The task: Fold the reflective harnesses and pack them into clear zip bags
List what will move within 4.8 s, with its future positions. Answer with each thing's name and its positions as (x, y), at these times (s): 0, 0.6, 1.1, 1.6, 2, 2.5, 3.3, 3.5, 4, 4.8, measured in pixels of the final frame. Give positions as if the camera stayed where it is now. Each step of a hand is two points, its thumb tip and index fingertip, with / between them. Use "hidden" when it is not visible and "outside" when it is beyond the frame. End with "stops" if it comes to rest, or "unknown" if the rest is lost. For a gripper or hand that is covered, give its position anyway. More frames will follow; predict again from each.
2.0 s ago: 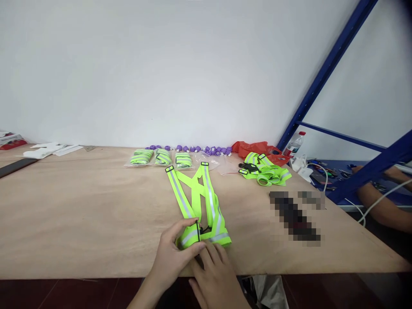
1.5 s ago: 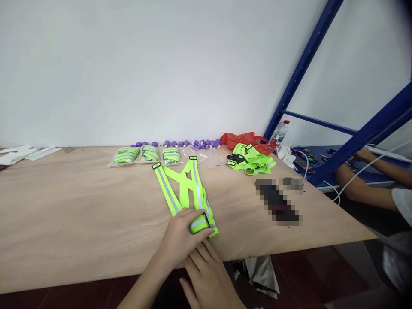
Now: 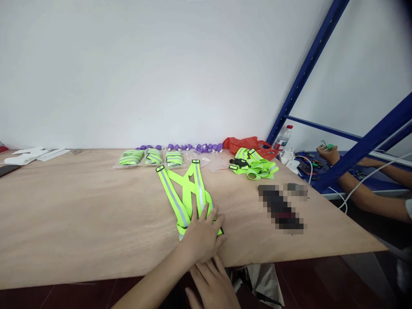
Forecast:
neon yellow reflective harness: (192, 202) (188, 201) (187, 201) (188, 205) (189, 213) (188, 216) (188, 217) (187, 218) (187, 219) (191, 225)
left hand: (228, 235)/(225, 217) (217, 241)/(222, 217) (214, 241)/(215, 198) (200, 242)/(204, 221) (190, 259)/(205, 236) (188, 261)/(201, 243) (188, 262)/(200, 240) (187, 263)/(199, 241) (185, 273)/(198, 239) (183, 279)/(192, 259)
right hand: (185, 284)/(182, 262) (216, 243)/(209, 227) (214, 247)/(207, 227) (210, 243)/(204, 232) (204, 260)/(194, 252) (202, 238)/(203, 213) (208, 236)/(204, 224) (208, 235)/(206, 230) (202, 270)/(188, 249) (206, 271)/(191, 258)

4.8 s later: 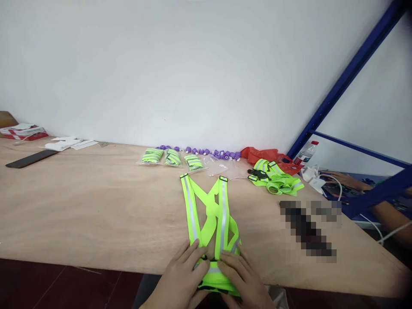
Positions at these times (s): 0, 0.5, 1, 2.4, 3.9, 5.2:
neon yellow reflective harness: (211, 232) (211, 234) (210, 232) (210, 223) (210, 222) (214, 240)
left hand: (204, 287)/(213, 267) (205, 288)/(211, 274) (209, 282)/(213, 271) (210, 251)/(210, 250) (211, 264)/(210, 233) (202, 281)/(209, 258)
right hand: (226, 283)/(213, 266) (228, 283)/(214, 268) (226, 283)/(218, 267) (225, 255)/(220, 243) (222, 255)/(218, 237) (228, 285)/(219, 270)

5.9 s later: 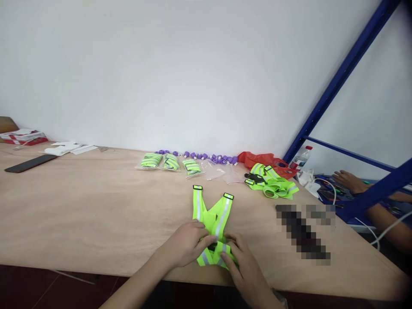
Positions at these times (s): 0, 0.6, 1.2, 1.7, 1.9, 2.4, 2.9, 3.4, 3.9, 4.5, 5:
neon yellow reflective harness: (212, 230) (212, 227) (213, 226) (212, 225) (212, 224) (209, 225) (209, 236) (210, 241) (208, 242) (209, 234) (208, 233)
left hand: (216, 235)/(208, 248) (207, 222)/(210, 230) (209, 225)/(212, 222) (205, 225)/(207, 213) (207, 224)/(209, 213) (206, 231)/(210, 233) (207, 249)/(212, 229) (211, 261)/(213, 233) (216, 295)/(209, 233) (205, 240)/(207, 236) (209, 243)/(208, 239)
right hand: (224, 251)/(219, 245) (223, 242)/(219, 229) (220, 233)/(214, 226) (219, 222)/(217, 210) (218, 223)/(216, 210) (209, 238)/(203, 224) (208, 292)/(204, 231) (210, 287)/(204, 244) (213, 278)/(205, 254) (209, 253)/(208, 249) (209, 264)/(201, 248)

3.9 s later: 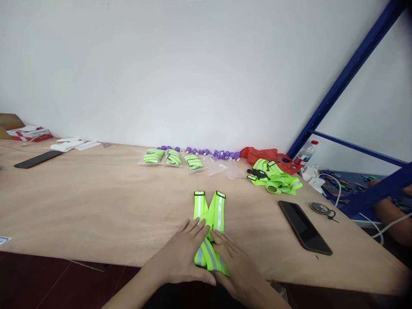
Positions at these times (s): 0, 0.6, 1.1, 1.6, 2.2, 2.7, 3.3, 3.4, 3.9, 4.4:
neon yellow reflective harness: (210, 235) (211, 228) (210, 227) (211, 230) (211, 232) (211, 229) (211, 221) stops
left hand: (218, 284)/(211, 227) (207, 233)/(209, 229) (211, 236)/(210, 232) (208, 234)/(209, 230) (212, 233)/(211, 231) (213, 232)/(211, 231) (205, 210)/(202, 228) (205, 211)/(201, 227) (204, 208)/(199, 220) (205, 212)/(204, 219)
right hand: (215, 269)/(207, 247) (211, 246)/(210, 242) (211, 256)/(204, 241) (206, 265)/(201, 243) (202, 271)/(196, 249) (205, 264)/(198, 245) (206, 225)/(209, 231) (205, 223)/(212, 231) (206, 219)/(212, 222) (209, 212)/(209, 215)

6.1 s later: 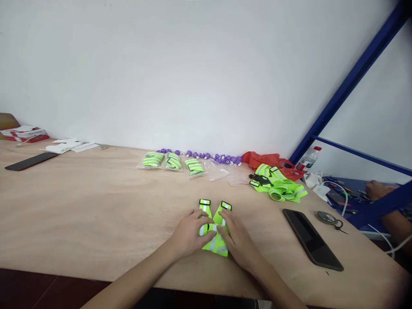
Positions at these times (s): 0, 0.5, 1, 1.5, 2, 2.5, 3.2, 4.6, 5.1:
neon yellow reflective harness: (214, 230) (216, 231) (216, 230) (213, 229) (215, 219) (212, 214) (210, 211) (211, 208) (210, 207)
left hand: (215, 232)/(215, 225) (211, 221)/(215, 227) (211, 223)/(216, 220) (208, 261)/(214, 223) (217, 229)/(213, 222) unknown
right hand: (220, 226)/(217, 214) (218, 256)/(215, 219) (218, 259)/(213, 216) (219, 261)/(211, 218) (218, 227)/(216, 212) (219, 206)/(216, 201) (216, 203)/(214, 198) (213, 201)/(217, 200) (205, 205)/(210, 195)

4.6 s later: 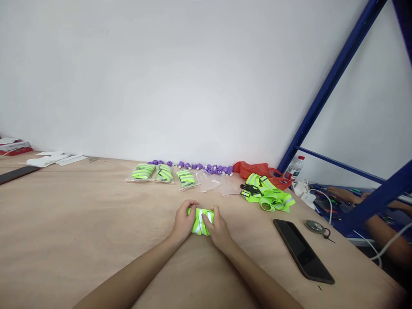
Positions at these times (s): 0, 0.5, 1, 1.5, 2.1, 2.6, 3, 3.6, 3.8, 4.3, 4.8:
left hand: (194, 205)/(198, 205) (193, 205)/(196, 207) (197, 206)/(197, 210) (201, 207)/(197, 199) (204, 209)/(200, 209) (205, 214)/(202, 214) (204, 212)/(200, 211) (203, 211)/(199, 211) (203, 212)/(199, 212) (202, 209)/(198, 209) (199, 205)/(195, 206)
right hand: (204, 213)/(208, 212) (195, 218)/(200, 208) (198, 219)/(197, 209) (203, 214)/(203, 207) (209, 207)/(206, 204) (209, 212)/(208, 205) (209, 207)/(206, 205) (211, 214)/(205, 209) (210, 212)/(208, 212) (209, 208)/(212, 215) (207, 212)/(203, 207)

